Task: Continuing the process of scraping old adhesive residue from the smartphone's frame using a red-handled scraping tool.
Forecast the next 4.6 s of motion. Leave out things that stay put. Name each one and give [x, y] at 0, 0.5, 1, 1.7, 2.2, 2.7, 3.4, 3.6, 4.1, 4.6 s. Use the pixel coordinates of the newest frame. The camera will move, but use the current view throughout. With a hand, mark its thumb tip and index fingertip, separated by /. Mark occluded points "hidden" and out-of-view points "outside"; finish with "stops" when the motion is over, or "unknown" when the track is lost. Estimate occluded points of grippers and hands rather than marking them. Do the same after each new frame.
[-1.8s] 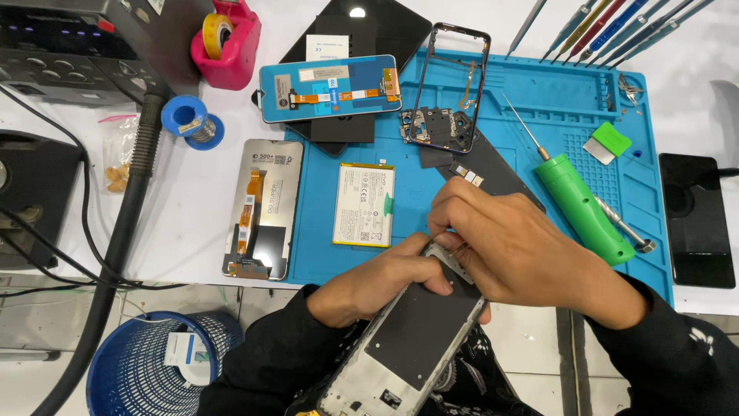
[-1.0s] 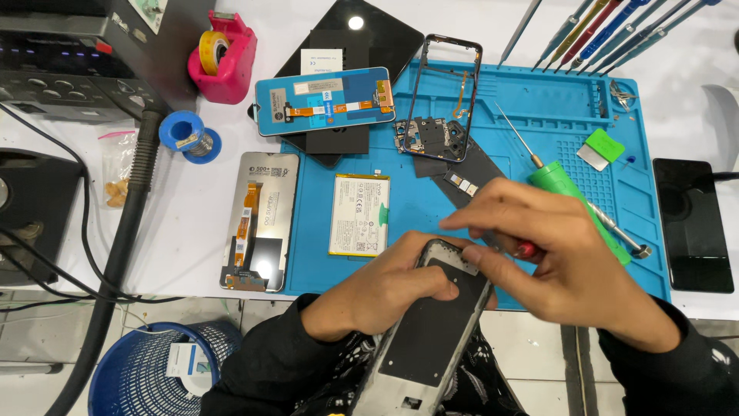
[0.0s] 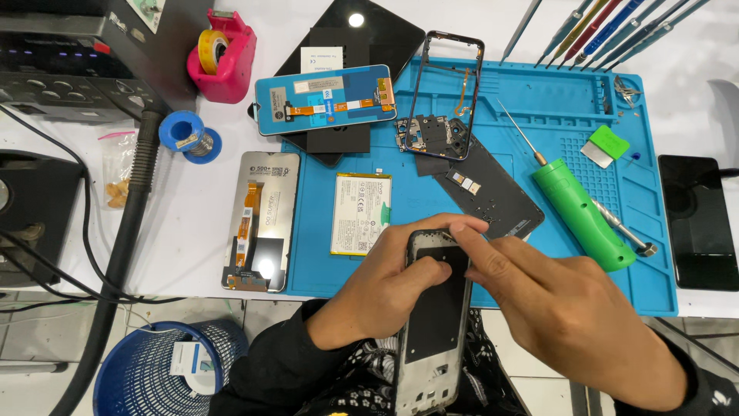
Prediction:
grey smartphone frame with black pad: [434, 326] [436, 327] [434, 327] [433, 327] [429, 328] [425, 338] [425, 342] [421, 346] [425, 342] [424, 336]
left hand: [440, 266]/[488, 229] [442, 270]/[487, 236] [438, 272]/[485, 238] [436, 271]/[483, 235] [439, 271]/[482, 243] [442, 278]/[451, 285] [452, 289]/[494, 290] [448, 294]/[443, 304] [448, 292]/[495, 282] [451, 282]/[484, 297]
right hand: [482, 273]/[459, 233] [475, 264]/[439, 233] [480, 270]/[448, 233] [478, 264]/[442, 233] [487, 272]/[440, 230] [455, 265]/[448, 245] [469, 264]/[441, 235] [449, 261]/[448, 259] [485, 248]/[478, 247] [461, 251]/[438, 240]

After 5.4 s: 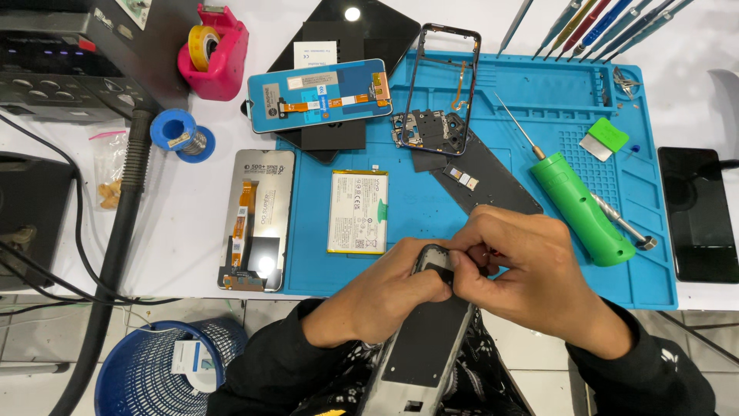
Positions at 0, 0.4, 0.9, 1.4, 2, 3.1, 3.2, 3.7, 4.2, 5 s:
grey smartphone frame with black pad: [421, 341] [420, 345] [412, 349] [403, 291] [334, 265] [350, 309] [354, 311] [347, 309] [362, 316] [359, 318]
red-handled scraping tool: hidden [491, 251] [494, 250] [493, 251] [492, 251] [458, 266] stops
left hand: [445, 287]/[429, 286] [447, 291]/[437, 294] [456, 300]/[478, 316] [268, 255]/[412, 205] [292, 283]/[272, 204] [327, 355]/[303, 305] [334, 355]/[316, 311] [329, 346]/[307, 298] [353, 347]/[343, 310] [345, 356]/[327, 324]
right hand: [458, 248]/[456, 255] [442, 252]/[465, 267] [450, 260]/[457, 267] [506, 227]/[495, 223] [470, 258]/[441, 205] [457, 288]/[443, 234] [457, 287]/[442, 233] stops

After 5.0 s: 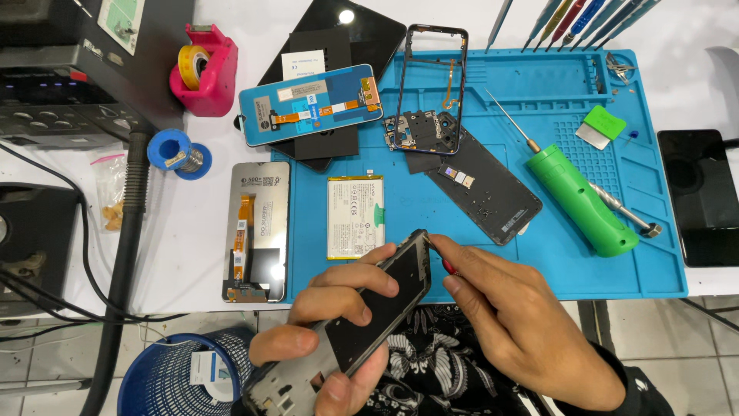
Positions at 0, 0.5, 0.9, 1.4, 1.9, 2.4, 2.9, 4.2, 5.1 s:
grey smartphone frame with black pad: [344, 327] [343, 325] [356, 330] [344, 330] [334, 323] [347, 317] [328, 325] [339, 324] [329, 323]
left hand: [333, 365]/[312, 335] [331, 359]/[310, 320] [351, 376]/[335, 343] [334, 369]/[313, 335] [327, 369]/[292, 327] [339, 350]/[317, 305] [315, 363]/[281, 314] [330, 357]/[299, 315] [309, 351]/[287, 296]
right hand: [450, 284]/[429, 237] [445, 282]/[423, 233] [445, 276]/[429, 236] [439, 275]/[423, 236] [436, 280]/[424, 234] [437, 264]/[426, 226] [441, 279]/[424, 232] [439, 269]/[426, 233] [455, 277]/[434, 240]

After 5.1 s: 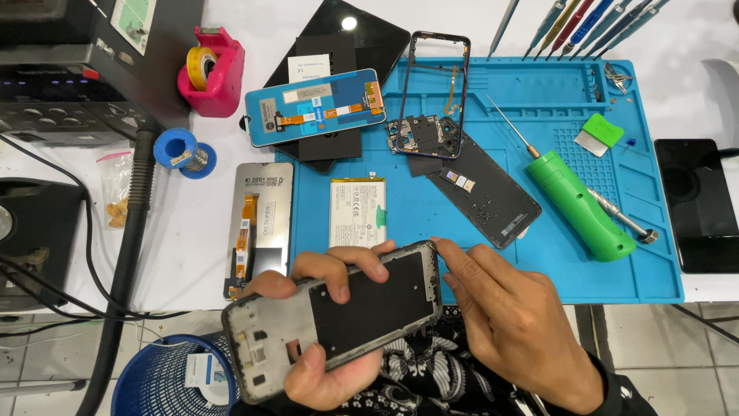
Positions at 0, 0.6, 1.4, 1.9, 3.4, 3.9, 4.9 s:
grey smartphone frame with black pad: [334, 318] [345, 314] [352, 272] [330, 264] [346, 235] stops
red-handled scraping tool: hidden [499, 263] [498, 277] [533, 266] hidden hidden hidden
left hand: [315, 345]/[293, 291] [322, 331]/[318, 270] [328, 282]/[339, 220] [298, 280]/[306, 212] [338, 223]/[303, 171] [337, 234]/[301, 173] [337, 234]/[303, 171]
right hand: [456, 278]/[437, 242] [442, 259]/[447, 266] [464, 253]/[465, 254] [481, 249]/[506, 260] [450, 274]/[427, 236] [445, 268]/[423, 235] [441, 261]/[422, 232]

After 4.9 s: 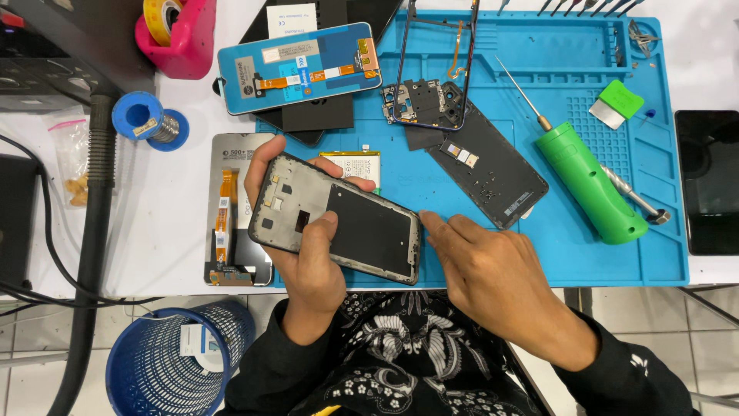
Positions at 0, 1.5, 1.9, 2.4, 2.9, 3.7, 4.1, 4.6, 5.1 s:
grey smartphone frame with black pad: [335, 220] [335, 222] [336, 223] [336, 228] [340, 255] [327, 261] [331, 274] [346, 240] [344, 228]
red-handled scraping tool: hidden hidden hidden [442, 237] [468, 247] [537, 237] [513, 255] [459, 243] hidden
left hand: [327, 219]/[287, 146] [329, 225]/[287, 150] [329, 221]/[288, 149] [330, 232]/[285, 155] [329, 253]/[276, 170] [300, 256]/[243, 156] [300, 272]/[240, 172] [343, 233]/[285, 185] [341, 217]/[286, 167]
right hand: [441, 244]/[421, 213] [430, 247]/[421, 211] [448, 259]/[424, 210] [433, 249]/[425, 219] [456, 243]/[450, 248] [484, 250]/[481, 224] [467, 259]/[478, 285] [461, 254]/[432, 213] [460, 247]/[429, 214]

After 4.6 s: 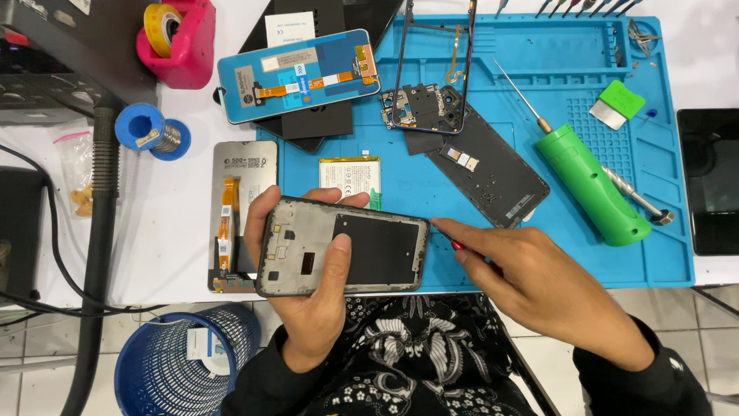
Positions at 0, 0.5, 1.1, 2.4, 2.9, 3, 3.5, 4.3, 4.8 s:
grey smartphone frame with black pad: [343, 247] [341, 235] stops
left hand: [340, 240]/[282, 194] [338, 223]/[282, 175] [339, 223]/[283, 171] stops
right hand: [459, 257]/[430, 217] [459, 251]/[427, 217] [456, 250]/[426, 216] [459, 242]/[424, 216] [455, 246]/[420, 214] [452, 245]/[415, 212] [463, 242]/[424, 217] [460, 240]/[422, 217] [450, 242]/[417, 215]

